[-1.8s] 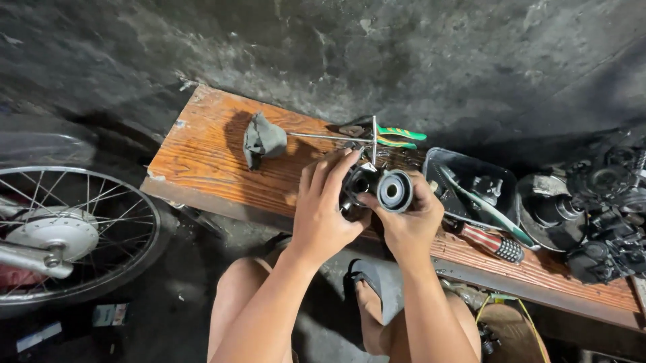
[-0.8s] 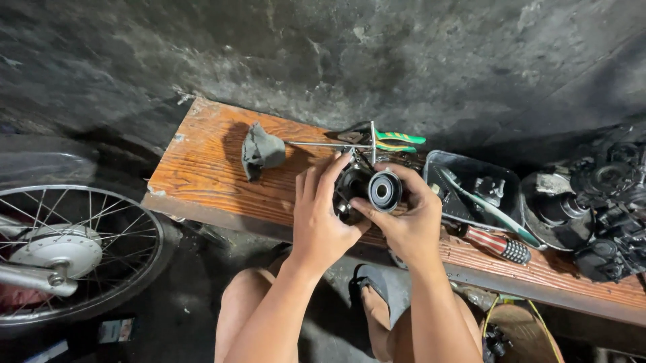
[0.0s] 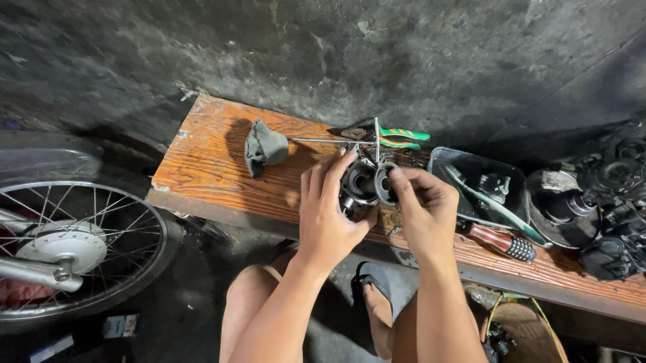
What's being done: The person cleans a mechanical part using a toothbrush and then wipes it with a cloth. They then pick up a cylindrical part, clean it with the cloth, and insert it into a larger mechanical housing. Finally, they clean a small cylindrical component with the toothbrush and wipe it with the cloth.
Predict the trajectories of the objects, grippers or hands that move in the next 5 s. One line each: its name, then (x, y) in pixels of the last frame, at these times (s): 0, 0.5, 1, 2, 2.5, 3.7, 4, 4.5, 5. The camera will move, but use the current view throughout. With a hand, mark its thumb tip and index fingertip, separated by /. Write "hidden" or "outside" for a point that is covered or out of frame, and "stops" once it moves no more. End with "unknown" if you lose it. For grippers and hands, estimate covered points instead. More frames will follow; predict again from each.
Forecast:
silver carburetor housing: (358, 186) (358, 186) (359, 185) (354, 186) (349, 194) (373, 184) (354, 181) (347, 189) (345, 191)
round slide piston with black diaphragm: (388, 184) (380, 180) (377, 183) (347, 153) (352, 157) (410, 164) (402, 170) (393, 178) (389, 184)
left hand: (373, 208)/(356, 152) (375, 210)/(361, 155) (377, 208)/(363, 157) (377, 201)/(339, 147) (354, 200)/(327, 143) (396, 221)/(344, 155) (377, 213)/(333, 154) (363, 222)/(319, 158) (360, 226)/(318, 170)
right hand: (394, 173)/(387, 180) (393, 171)/(388, 177) (391, 174)/(384, 185) (406, 181)/(396, 157) (396, 195)/(399, 150) (404, 174)/(405, 168) (402, 183)/(398, 172) (386, 193)/(384, 190) (384, 196)/(381, 191)

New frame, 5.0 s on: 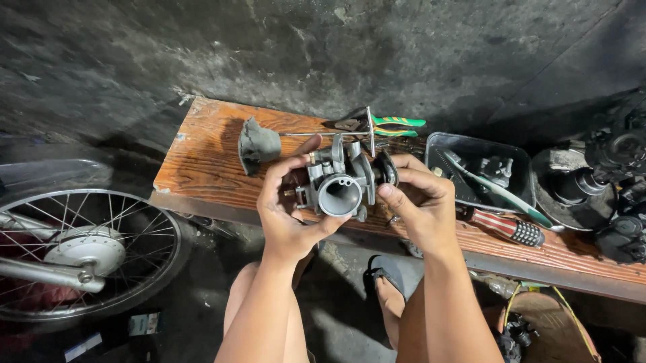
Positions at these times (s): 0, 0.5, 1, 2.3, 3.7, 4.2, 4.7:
silver carburetor housing: (337, 183) (334, 182) (334, 182) (360, 186) (351, 187) (350, 176) (354, 176)
round slide piston with black diaphragm: (385, 172) (383, 174) (383, 176) (388, 185) (364, 181) (360, 173) (368, 177)
left hand: (354, 216)/(309, 163) (354, 217)/(309, 164) (357, 218)/(314, 163) (352, 188)/(349, 164) (319, 166)/(343, 168) (315, 168)/(347, 163) (325, 178)/(351, 164)
right hand: (380, 185)/(377, 180) (377, 189)/(376, 182) (374, 194)/(375, 182) (387, 187)/(390, 189) (381, 197)/(382, 192) (374, 192)/(375, 189) (378, 193)/(381, 181)

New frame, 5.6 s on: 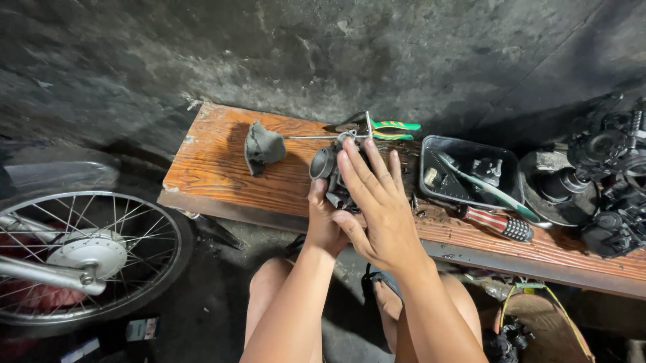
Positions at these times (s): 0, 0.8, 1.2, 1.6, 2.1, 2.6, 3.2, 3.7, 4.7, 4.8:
silver carburetor housing: (335, 173) (344, 183) (342, 179) (307, 167) (339, 172) (331, 175) (334, 174) (338, 170) stops
round slide piston with black diaphragm: hidden (357, 184) (354, 180) (319, 164) (360, 169) hidden hidden hidden hidden hidden
green and white toothbrush: (489, 190) (489, 190) (489, 190) (489, 190) (489, 190) (489, 190) (489, 190) (489, 190) (462, 170) (470, 173)
left hand: (322, 179)/(340, 157) (318, 186)/(334, 166) (315, 179)/(331, 158) (283, 179)/(307, 146) (336, 180)/(323, 153) (344, 187)/(316, 159) (348, 181)/(317, 152) (351, 178)/(321, 151) (352, 178)/(335, 157) (374, 188)/(361, 171)
right hand: (332, 214)/(338, 155) (384, 175)/(369, 158) (394, 166)/(378, 145) (408, 181)/(420, 148) (343, 211)/(374, 153) (345, 219)/(363, 159) (357, 206)/(366, 158) (375, 211)/(370, 182) (450, 189)/(449, 174) (479, 183)/(478, 171)

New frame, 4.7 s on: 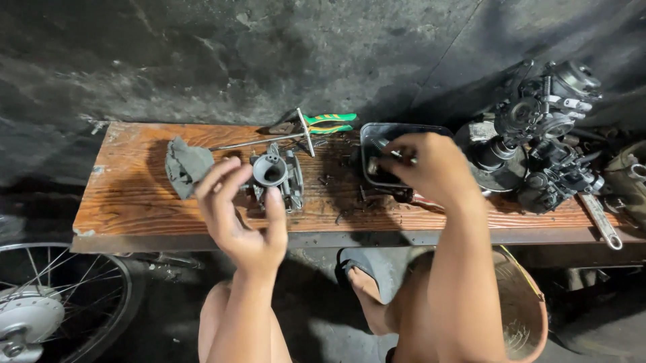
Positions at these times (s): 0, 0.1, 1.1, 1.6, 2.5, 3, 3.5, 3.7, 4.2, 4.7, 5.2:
green and white toothbrush: (396, 152) (403, 154) (423, 153) (451, 136) (448, 132) (452, 134) (466, 135) (459, 133) (460, 133) (450, 165) (470, 139)
small black and cream cylindrical part: (373, 166) (373, 166) (391, 140) (400, 127) (401, 131) (403, 123) (403, 117) (403, 122) (402, 126) (403, 116) (405, 122)
left hand: (278, 187)/(254, 168) (304, 194)/(286, 178) (368, 170)/(371, 158) (409, 137)/(402, 114) (412, 130)/(398, 116) (413, 130)/(405, 113) (410, 130)/(403, 105) (411, 136)/(406, 109) (412, 136)/(403, 115) (410, 126)/(409, 105) (412, 134)/(401, 101)
right hand: (391, 171)/(387, 155) (417, 159)/(414, 147) (438, 172)/(433, 160) (457, 165)/(460, 155) (447, 155)/(451, 150) (450, 154)/(454, 148) (467, 156)/(471, 150) (459, 156)/(463, 151) (455, 153)/(462, 149) (456, 182)/(454, 173) (479, 164)/(480, 151)

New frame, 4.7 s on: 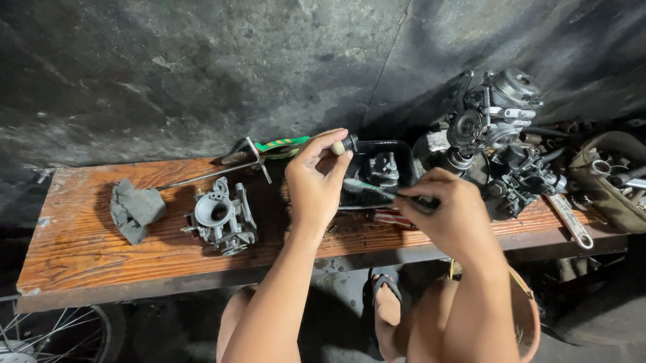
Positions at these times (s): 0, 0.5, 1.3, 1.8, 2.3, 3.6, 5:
green and white toothbrush: (387, 195) (402, 167) (395, 159) (395, 156) (386, 160) (390, 156) (394, 160)
left hand: (352, 154)/(347, 134) (355, 161)/(338, 130) (360, 155)/(345, 135) (360, 149)/(352, 141) (350, 143)/(345, 147) stops
right hand: (404, 207)/(401, 197) (423, 186)/(422, 174) (408, 174)/(411, 170) (405, 171)/(409, 166) (398, 173)/(401, 167) (401, 168)/(408, 165) (408, 178)/(413, 175)

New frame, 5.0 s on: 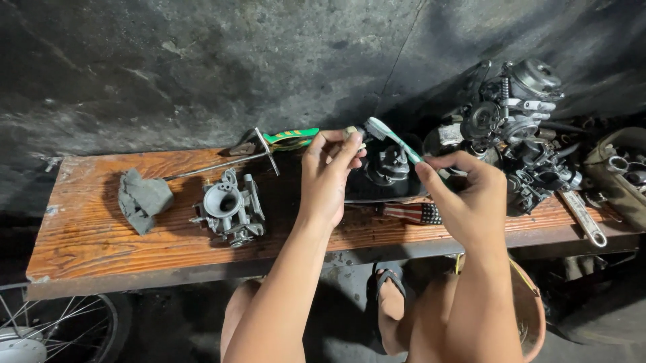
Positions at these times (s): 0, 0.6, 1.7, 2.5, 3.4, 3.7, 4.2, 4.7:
green and white toothbrush: (408, 150) (415, 145) (400, 187) hidden (427, 197) (427, 197) (427, 197) hidden
small black and cream cylindrical part: (354, 134) (369, 143) (370, 143) (385, 148) (346, 174) (342, 184) (359, 164) (393, 168)
crumpled gray cloth: (143, 200) (143, 200) (143, 200) (143, 200) (143, 200) (139, 182) (113, 138) (380, 152)
left hand: (360, 135)/(354, 137) (377, 155)/(368, 141) (376, 155)/(373, 131) (368, 144)/(359, 132) (208, 153)/(195, 136) (159, 179)/(96, 168) (145, 156)/(61, 125) (391, 153)/(382, 152)
right hand: (422, 169)/(427, 167) (429, 162)/(435, 159) (402, 194)/(396, 182) (379, 158)/(389, 135) (344, 182)/(349, 168) (339, 195)/(346, 175) (368, 177)/(366, 159) (388, 178)/(388, 173)

